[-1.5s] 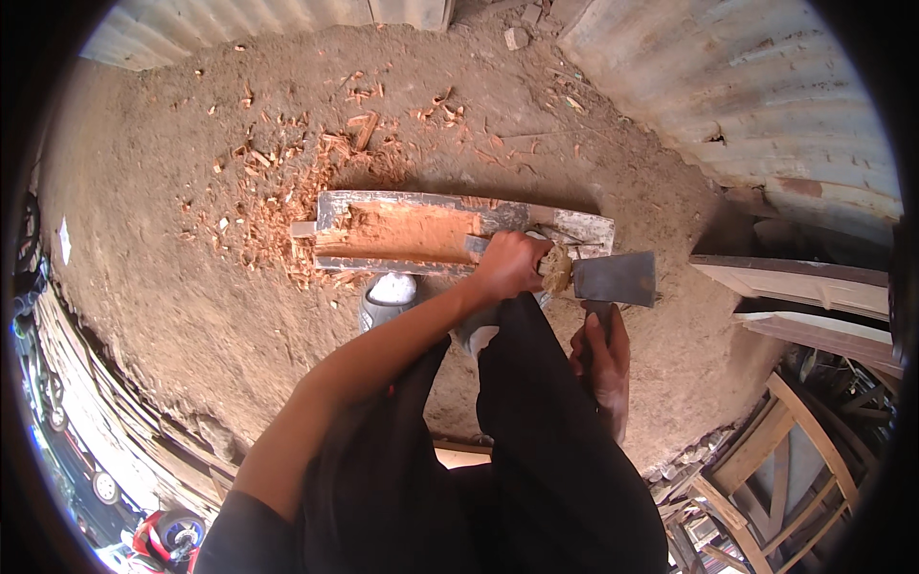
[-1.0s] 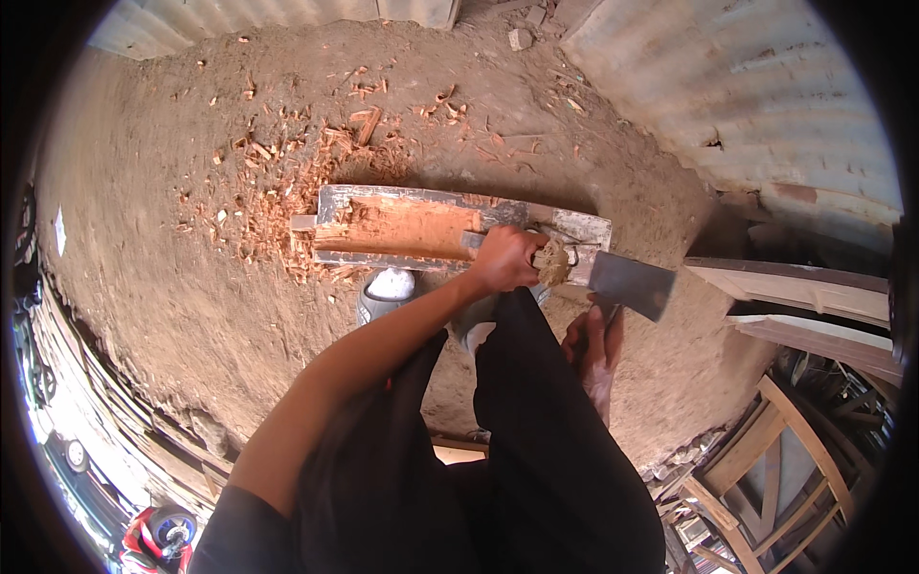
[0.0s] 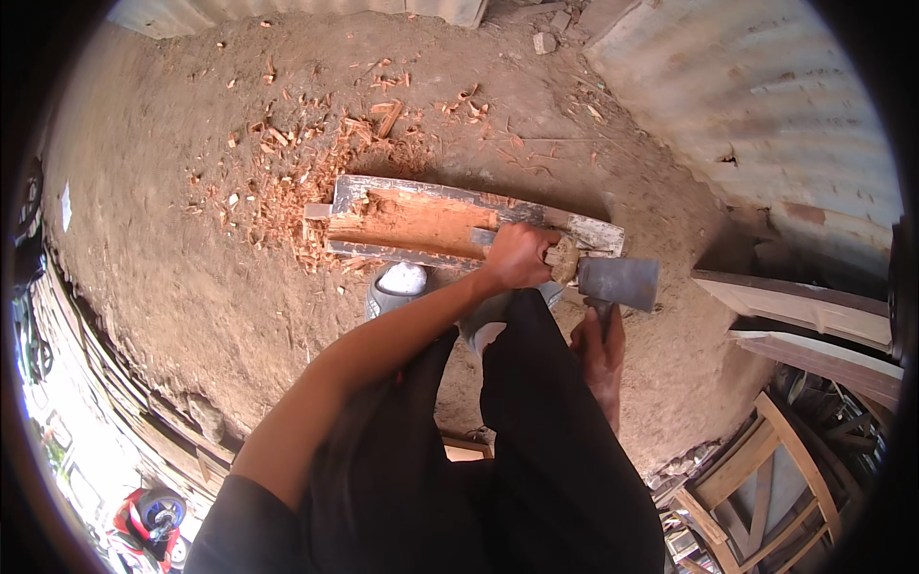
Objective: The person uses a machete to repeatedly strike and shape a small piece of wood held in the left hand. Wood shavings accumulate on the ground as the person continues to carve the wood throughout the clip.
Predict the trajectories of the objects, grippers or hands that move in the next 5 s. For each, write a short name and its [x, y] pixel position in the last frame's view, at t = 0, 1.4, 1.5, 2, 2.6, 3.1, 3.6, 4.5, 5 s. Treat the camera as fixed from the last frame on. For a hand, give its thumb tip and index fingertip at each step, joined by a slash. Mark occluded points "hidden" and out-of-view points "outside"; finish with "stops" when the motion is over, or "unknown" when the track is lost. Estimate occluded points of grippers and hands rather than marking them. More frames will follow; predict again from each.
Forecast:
chisel with frayed wooden handle: [553, 255] [547, 255] [549, 255] [550, 256] [537, 258] [527, 253] [467, 236] [490, 236] [491, 226]
hatchet with broad steel blade and dark handle: [615, 287] [622, 281] [635, 286] [629, 286] [595, 272] [584, 278] [573, 282] [573, 264] [549, 253]
left hand: [549, 260]/[547, 251] [544, 257]/[541, 249] [546, 259]/[544, 250] [543, 261]/[544, 249] [534, 263]/[535, 252] [522, 259]/[522, 246] [478, 239]/[480, 216] [485, 244]/[488, 220] [482, 237]/[494, 210]
right hand: [602, 311]/[597, 300] [598, 304]/[595, 294] [599, 301]/[594, 293] [609, 306]/[602, 300] [583, 302]/[580, 294] [570, 309]/[564, 304] [561, 307]/[558, 297] [563, 295]/[562, 278] [536, 285]/[546, 269]

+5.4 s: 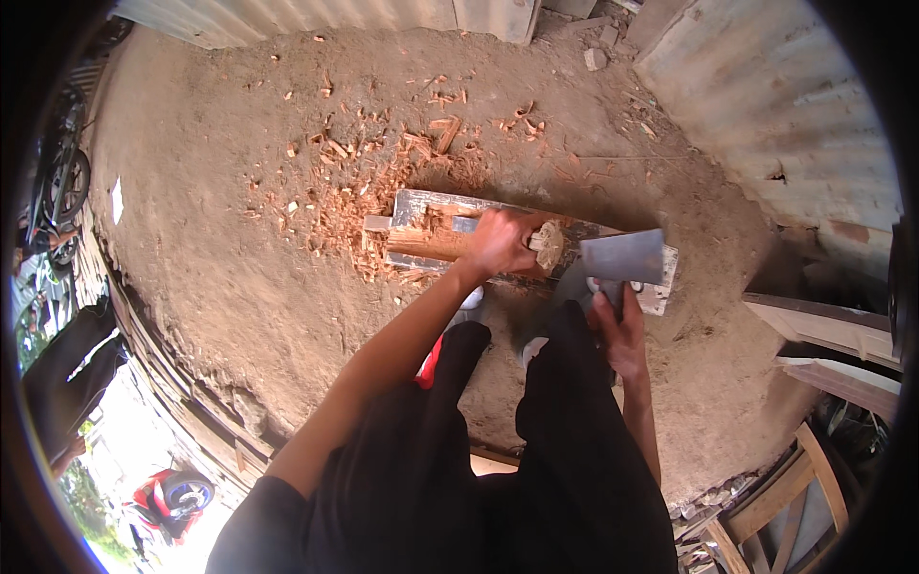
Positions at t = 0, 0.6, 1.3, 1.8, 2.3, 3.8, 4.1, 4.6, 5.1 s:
hatchet with broad steel blade and dark handle: [620, 264] [615, 266] [599, 248] [631, 256] [598, 237] [603, 257] [600, 251] [644, 257] [609, 241]
left hand: [536, 250]/[545, 218] [539, 254]/[535, 231] [529, 236]/[528, 221] [531, 237]/[531, 224] [522, 234]/[525, 220] [537, 259]/[540, 226] [529, 245]/[540, 220] [529, 235]/[528, 224] [533, 238]/[537, 219]
right hand: [597, 292]/[599, 280] [596, 288]/[602, 273] [586, 279]/[590, 270] [587, 277]/[593, 268] [586, 275]/[595, 258] [591, 295]/[597, 270] [590, 285]/[593, 271] [598, 275]/[597, 268] [599, 270]/[595, 261]

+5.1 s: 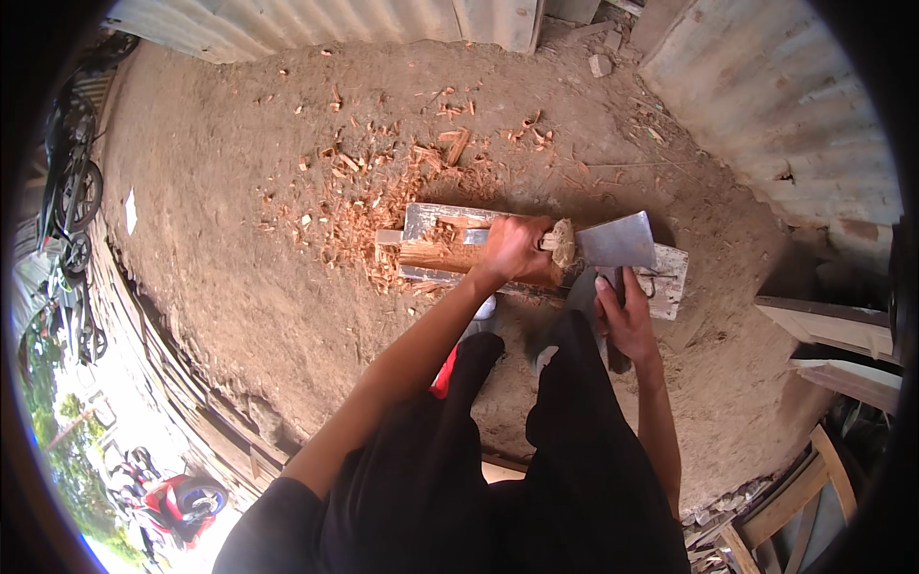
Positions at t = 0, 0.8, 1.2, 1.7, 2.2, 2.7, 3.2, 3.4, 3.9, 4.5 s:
chisel with frayed wooden handle: [549, 243] [545, 244] [550, 248] [542, 241] [541, 267] [542, 255] [533, 226] [537, 236] [513, 205] [505, 193]
hatchet with broad steel blade and dark handle: [616, 248] [632, 246] [649, 259] [609, 251] [626, 259] [617, 269] [646, 247] [597, 231] [589, 233] [661, 210]
left hand: [541, 248]/[544, 228] [541, 253]/[553, 221] [543, 258]/[557, 219] [537, 248]/[537, 226] [533, 274]/[552, 238] [535, 260]/[535, 235] [531, 231]/[522, 221] [533, 236]/[526, 226] [513, 211]/[501, 201] [508, 196]/[496, 185]
right hand: [606, 278]/[602, 269] [611, 278]/[609, 279] [616, 282]/[611, 283] [597, 286]/[592, 282] [614, 289]/[604, 285] [607, 304]/[600, 297] [623, 283]/[613, 274] [590, 273]/[585, 271] [579, 273]/[579, 284] [655, 252]/[640, 246]

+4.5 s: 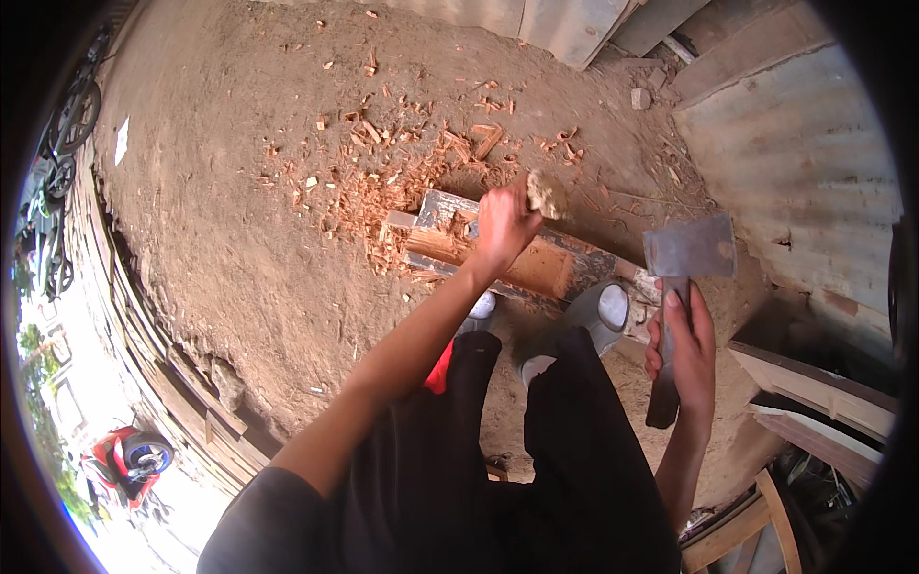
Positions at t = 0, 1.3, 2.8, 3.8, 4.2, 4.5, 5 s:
chisel with frayed wooden handle: [534, 199] [576, 271] [564, 291] [566, 284] stops
hatchet with broad steel blade and dark handle: [686, 255] [666, 306] [649, 311] [620, 318] [640, 321] [640, 319] [618, 317]
left hand: [536, 203]/[527, 190] [569, 278]/[575, 259] [558, 294]/[564, 278] [562, 289]/[563, 276] [556, 287]/[558, 275] stops
right hand: [674, 292]/[659, 282] [631, 333]/[636, 319] [620, 336]/[623, 326] [602, 336]/[612, 324] [611, 339]/[614, 334] [611, 338]/[618, 322] [601, 336]/[609, 326]

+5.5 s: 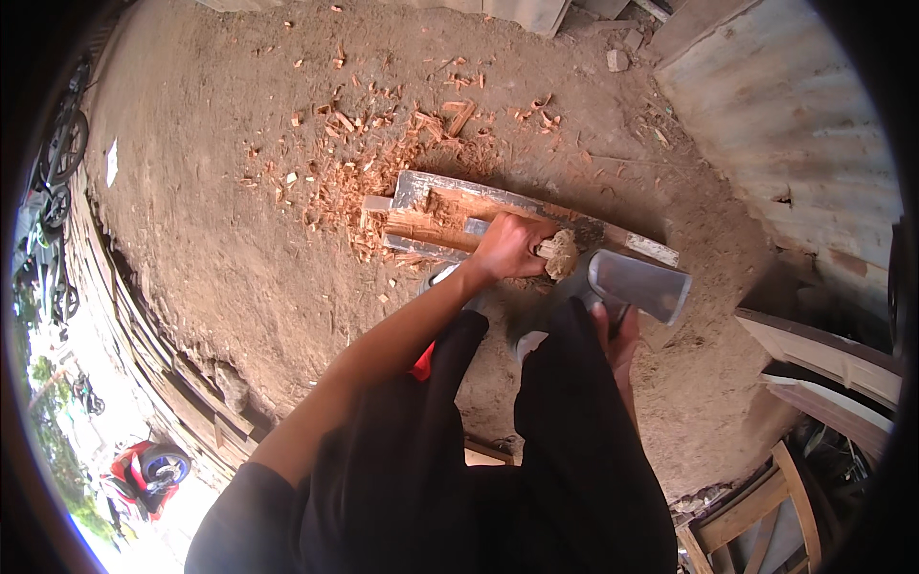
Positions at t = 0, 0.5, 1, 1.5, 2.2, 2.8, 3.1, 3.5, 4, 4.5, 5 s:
hatchet with broad steel blade and dark handle: [635, 290] [625, 270] [613, 275] [648, 279] [613, 263] [622, 279] [649, 275] [631, 273] [615, 248] [626, 249] [618, 244]
left hand: [542, 254]/[543, 241] [536, 255]/[542, 239] [540, 245]/[545, 228] [541, 248]/[543, 228] [540, 248]/[546, 227] [542, 251]/[548, 229] [543, 252]/[549, 228] [538, 253]/[549, 228] [533, 241]/[545, 209] [538, 245]/[543, 217] [535, 247]/[537, 222]
right hand: [596, 301]/[606, 292] [597, 299]/[597, 299] [586, 300]/[597, 288] [602, 296]/[607, 287] [593, 290]/[597, 284] [597, 292]/[601, 291] [607, 290]/[609, 285] [597, 287]/[609, 270] [591, 279]/[599, 265] stops

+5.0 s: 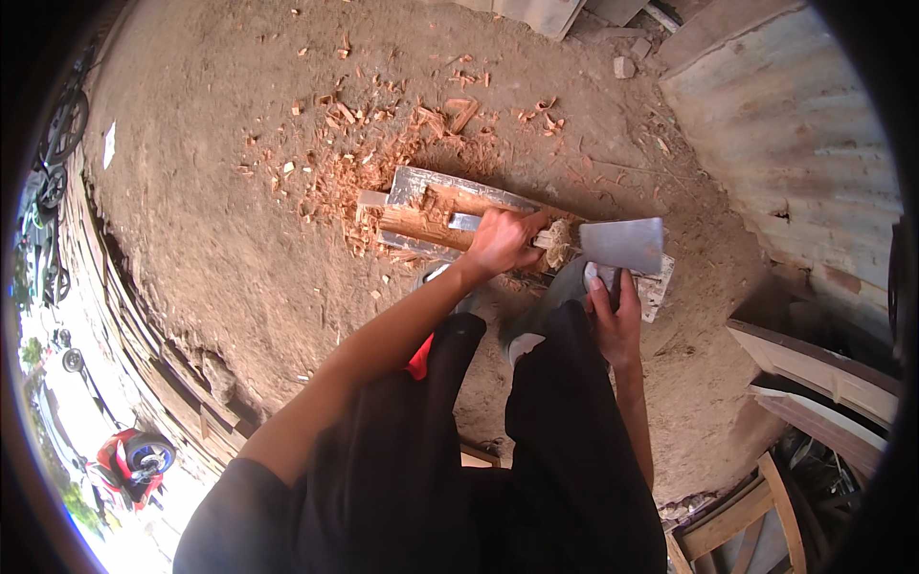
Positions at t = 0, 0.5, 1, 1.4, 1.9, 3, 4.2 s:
chisel with frayed wooden handle: [544, 240] [549, 238] [541, 237] [526, 248] [544, 238] [539, 228] [527, 246]
hatchet with broad steel blade and dark handle: [620, 251] [651, 258] [615, 251] [611, 252] [639, 270] [636, 228] [600, 256]
left hand: [536, 248]/[541, 224] [540, 246]/[546, 219] [530, 251]/[539, 222] [519, 255]/[537, 221] [541, 248]/[549, 218] [535, 238]/[533, 219] [516, 250]/[531, 225]
right hand: [596, 279]/[596, 272] [604, 275]/[604, 266] [590, 276]/[596, 265] [592, 286]/[593, 279] [610, 300]/[610, 290] [611, 264]/[602, 255] [584, 287]/[586, 273]

